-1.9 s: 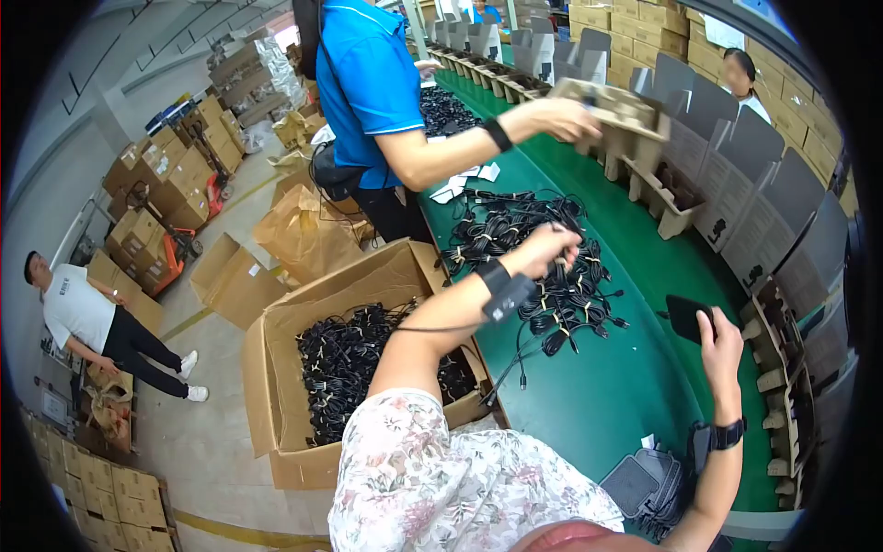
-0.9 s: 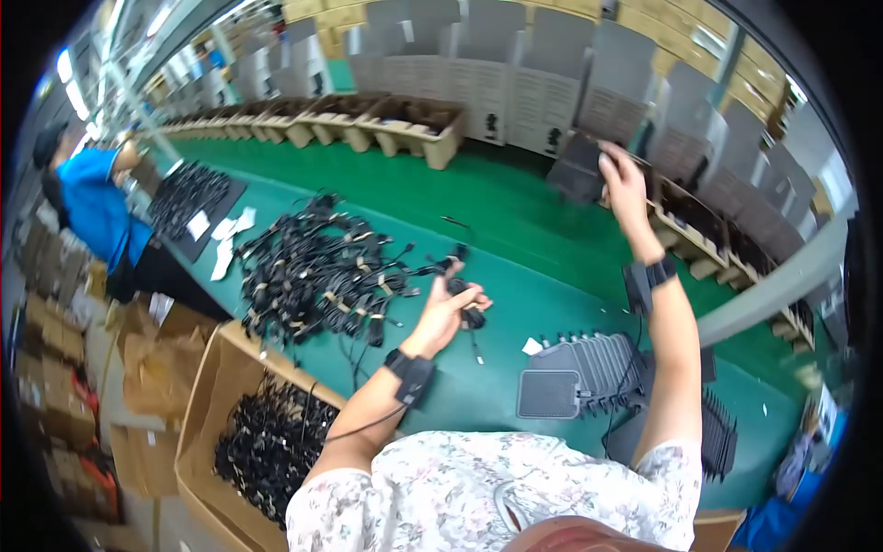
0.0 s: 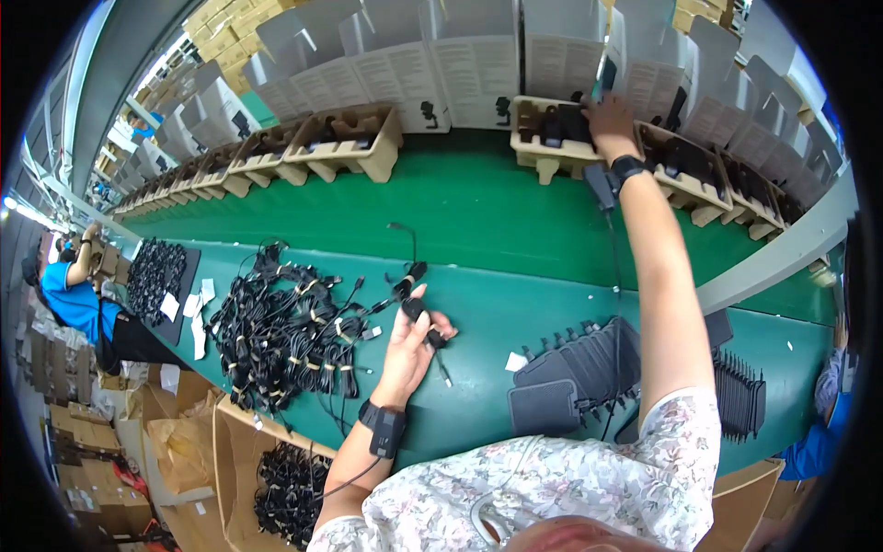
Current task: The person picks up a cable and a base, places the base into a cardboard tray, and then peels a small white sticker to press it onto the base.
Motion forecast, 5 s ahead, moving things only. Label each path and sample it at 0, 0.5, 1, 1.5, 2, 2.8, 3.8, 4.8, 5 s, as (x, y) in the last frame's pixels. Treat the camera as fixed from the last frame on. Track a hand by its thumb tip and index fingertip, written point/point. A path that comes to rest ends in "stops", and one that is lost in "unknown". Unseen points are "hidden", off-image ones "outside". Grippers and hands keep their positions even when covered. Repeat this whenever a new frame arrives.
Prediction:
dark gray square base: (577, 124) (575, 142) stops
bundled black cable: (422, 323) (438, 274) (473, 223) (446, 282) (489, 338) hidden hidden hidden hidden
left hand: (425, 316)/(425, 287) (443, 286)/(444, 255) (405, 311)/(378, 290) (454, 287)/(479, 281) (481, 322)/(493, 327) (449, 331)/(456, 322) (470, 335)/(478, 328) (460, 332)/(467, 324) unknown
right hand: (584, 107)/(588, 99) (453, 298)/(463, 290) (482, 240)/(475, 232) (459, 303)/(472, 292) (511, 349)/(491, 322) (555, 106)/(559, 100) (580, 109)/(582, 107) (600, 120)/(592, 110) (609, 109)/(601, 102)

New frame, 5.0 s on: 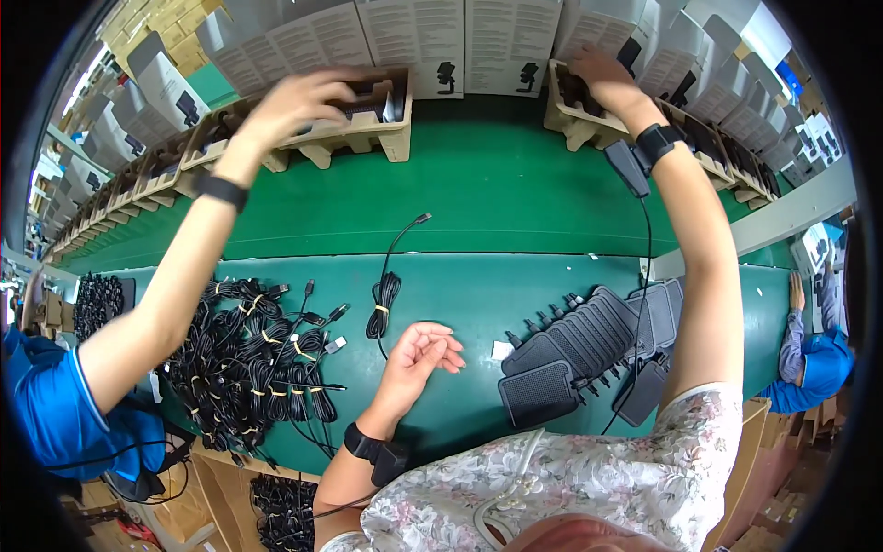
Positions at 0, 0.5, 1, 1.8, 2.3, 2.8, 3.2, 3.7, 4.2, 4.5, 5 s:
bundled black cable: (382, 304) (382, 304) (382, 304) (382, 304) (382, 304) (382, 304) (356, 302) (400, 285) (380, 290) (300, 282) (343, 276)
dark gray square base: (538, 393) (538, 393) (538, 393) (538, 393) (538, 393) (538, 393) (538, 393) (516, 376) (425, 309) (416, 297) (458, 193)
right hand: (583, 74)/(573, 66) (573, 87)/(562, 79) (571, 100)/(571, 81) (596, 154)/(599, 121) (626, 32)/(640, 20) (636, 38)/(647, 36) (530, 310)/(507, 270) (526, 390)/(508, 335) (434, 355)/(441, 281) (415, 321)/(426, 258) (470, 161)/(459, 140)

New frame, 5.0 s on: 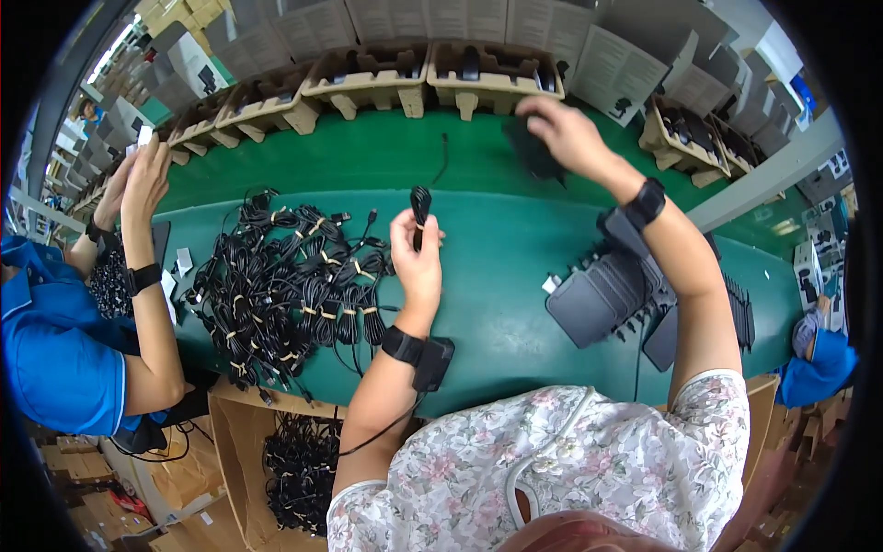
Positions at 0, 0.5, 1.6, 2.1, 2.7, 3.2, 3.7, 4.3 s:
bundled black cable: (419, 211) (425, 224) (487, 233) (504, 165) hidden hidden hidden hidden
dark gray square base: (534, 146) (518, 71) (537, 76) stops
dark gray square base: (579, 310) (579, 310) (579, 310) (579, 310) (579, 310) (579, 310) (579, 310) (549, 289)
left hand: (429, 218)/(418, 211) (432, 236)/(432, 226) (497, 243)/(465, 221) (485, 242)/(464, 218) (471, 260)/(460, 233) (475, 262)/(464, 235) (350, 219)/(353, 201) (296, 237)/(296, 219)
right hand: (536, 128)/(527, 112) (522, 51)/(524, 43) (491, 254)/(471, 220) (514, 174)/(514, 152) (489, 62)/(498, 59) (480, 72)/(480, 61) (504, 84)/(501, 76) (558, 327)/(548, 269)

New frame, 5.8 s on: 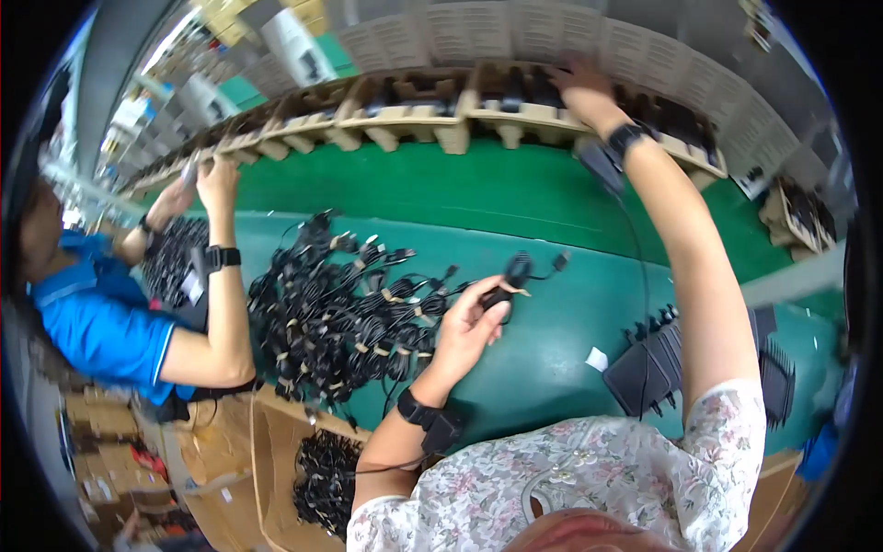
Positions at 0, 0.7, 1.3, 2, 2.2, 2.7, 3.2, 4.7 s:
dark gray square base: (549, 90) (613, 116) stops
bundled black cable: (506, 284) (571, 275) (542, 318) (591, 70) (588, 81) hidden hidden hidden
dark gray square base: (635, 379) (635, 379) (635, 379) (635, 379) (635, 379) (635, 379) (635, 379) (618, 357)
left hand: (506, 311)/(494, 285) (545, 284)/(562, 271) (524, 290)/(537, 290) (518, 302)/(507, 273) (520, 308)/(510, 280) (530, 322)/(524, 295) (525, 320)/(523, 297) (499, 290)/(505, 283)
right hand: (555, 81)/(553, 64) (576, 268)/(560, 230) (545, 330)/(533, 289) (585, 66)/(588, 60) (582, 73)/(584, 68) (563, 80)/(570, 74) (574, 102)/(573, 91) (618, 390)/(636, 327)

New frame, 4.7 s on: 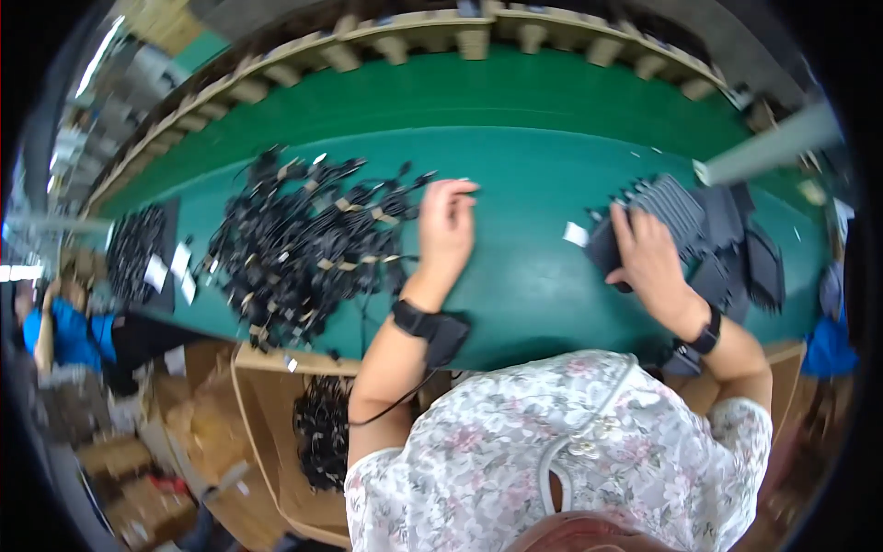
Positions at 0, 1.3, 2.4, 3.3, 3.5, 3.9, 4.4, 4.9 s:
dark gray square base: (610, 246) (714, 82) (731, 40) stops
bundled black cable: hidden (556, 247) (552, 252) (600, 247) (595, 254) (646, 41) hidden hidden
left hand: (465, 196)/(470, 188) (546, 261)/(542, 244) (567, 253)/(561, 234) (589, 212)/(598, 230) (591, 232)/(590, 239) (584, 230)/(576, 210) (592, 251)/(585, 228) (581, 246)/(577, 226)
right hand: (616, 283)/(621, 212) (705, 74)/(694, 65) (583, 213)/(556, 168) (618, 236)/(613, 184) (610, 267)/(593, 225) (644, 58)/(642, 44) (571, 9)/(575, 5) (540, 15)/(538, 12)

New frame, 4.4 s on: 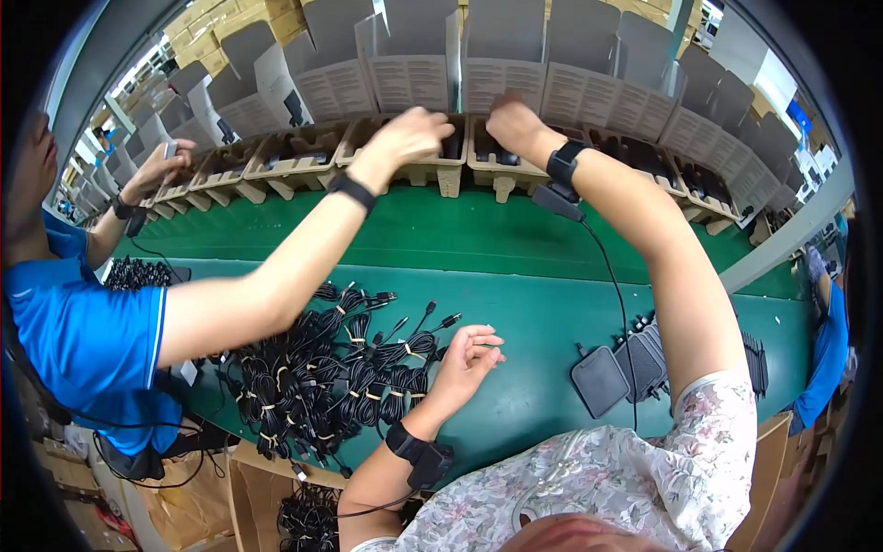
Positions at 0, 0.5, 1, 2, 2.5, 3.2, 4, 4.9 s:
molded cardboard tray: hidden hidden hidden (319, 155) (326, 154) (318, 181) (314, 179) (315, 212)
molded cardboard tray: (407, 149) (407, 149) (407, 149) (407, 149) (436, 148) (448, 182) stops
left hand: (496, 351)/(492, 331) (487, 347)/(486, 330) (471, 342)/(473, 330) (434, 313)/(434, 295) (339, 166)/(338, 150) (323, 216)/(329, 177) (324, 216)/(334, 186) (333, 271)/(318, 233)
right hand: (496, 126)/(502, 120) (473, 135)/(474, 131) (474, 149)/(476, 146) (503, 162)/(501, 136) (482, 172)/(468, 147) (510, 138)/(511, 110) (491, 58)/(486, 42) (483, 244)/(467, 226)

